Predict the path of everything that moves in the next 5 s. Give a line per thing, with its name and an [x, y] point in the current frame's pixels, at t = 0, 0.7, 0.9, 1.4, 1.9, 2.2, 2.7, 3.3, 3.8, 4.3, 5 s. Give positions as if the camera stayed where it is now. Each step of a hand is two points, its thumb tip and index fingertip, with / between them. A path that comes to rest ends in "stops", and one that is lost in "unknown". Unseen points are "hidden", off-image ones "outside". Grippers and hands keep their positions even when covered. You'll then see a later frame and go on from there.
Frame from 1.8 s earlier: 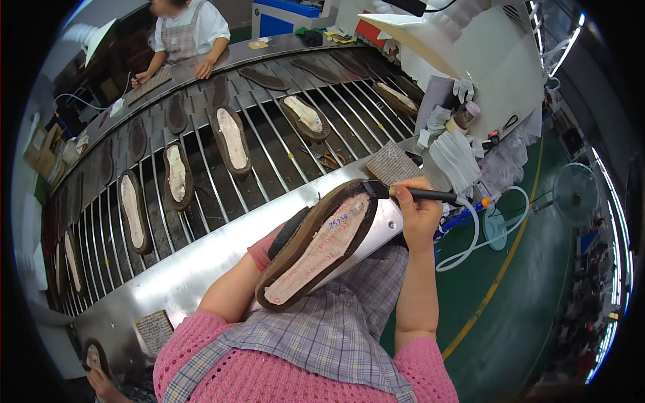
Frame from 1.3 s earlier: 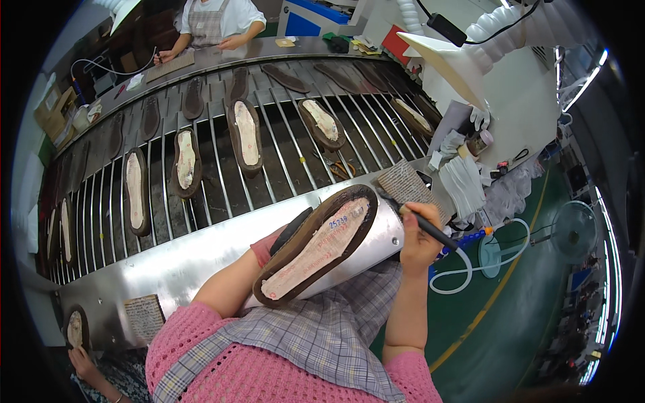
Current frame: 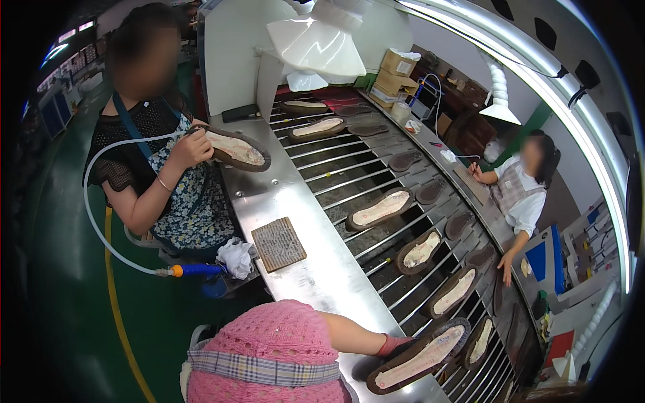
brown shoe with white insole: [420, 358] [419, 359] [419, 361] [409, 356] [408, 351] [411, 353] [412, 353] [415, 370] [422, 376] [420, 377] [412, 354]
black glue brush with hose: hidden hidden hidden outside outside outside outside outside [442, 383] outside outside
left hand: [426, 354]/[430, 358] [416, 363]/[423, 359] [417, 365]/[425, 360] [418, 342]/[422, 358] [423, 338]/[423, 356] [424, 341]/[424, 357] [427, 338]/[429, 355] [425, 361]/[433, 363] [430, 369]/[436, 369] [429, 365]/[434, 369] [424, 339]/[426, 357]
right hand: [436, 394]/[436, 390] [433, 394]/[432, 391] [433, 400]/[431, 396] outside outside outside outside [441, 399]/[450, 398] [440, 374]/[449, 373] outside outside

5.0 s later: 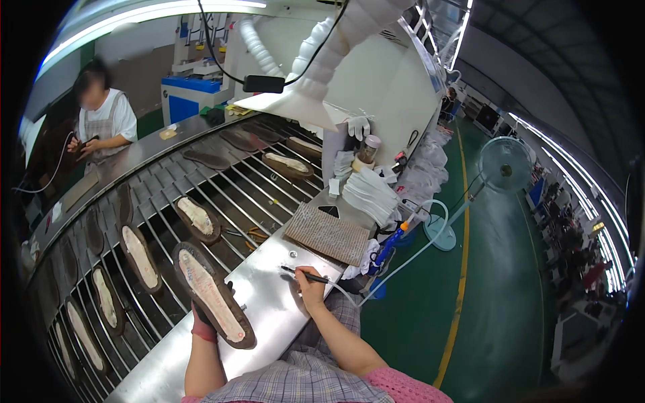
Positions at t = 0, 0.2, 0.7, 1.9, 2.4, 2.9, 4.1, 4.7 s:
brown shoe with white insole: [213, 295] [216, 291] [203, 294] [211, 292] [237, 179] [248, 190] [249, 197] [249, 197]
left hand: [195, 284]/[216, 277] [200, 281]/[221, 274] [195, 285]/[219, 276] [196, 275]/[215, 267] [217, 172]/[228, 163] [219, 167]/[229, 168] [256, 275]/[255, 256] [257, 273]/[257, 256]

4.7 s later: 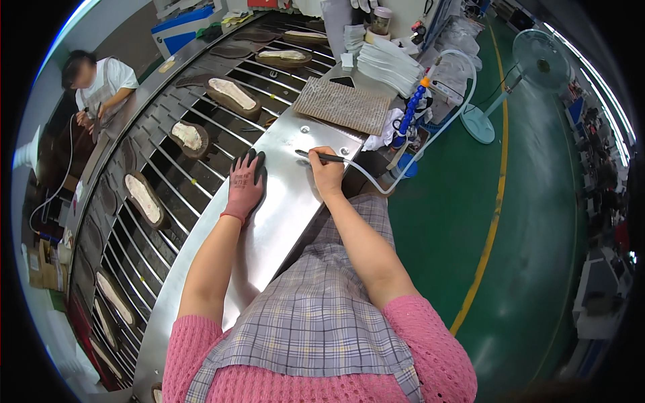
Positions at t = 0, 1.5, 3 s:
black glue brush with hose: [321, 156] [316, 156] [345, 128]
left hand: [260, 176]/[256, 156] [250, 175]/[250, 153] [249, 168]/[240, 153]
right hand: [310, 153]/[311, 153] [306, 151]/[307, 152] [345, 119]/[336, 122]

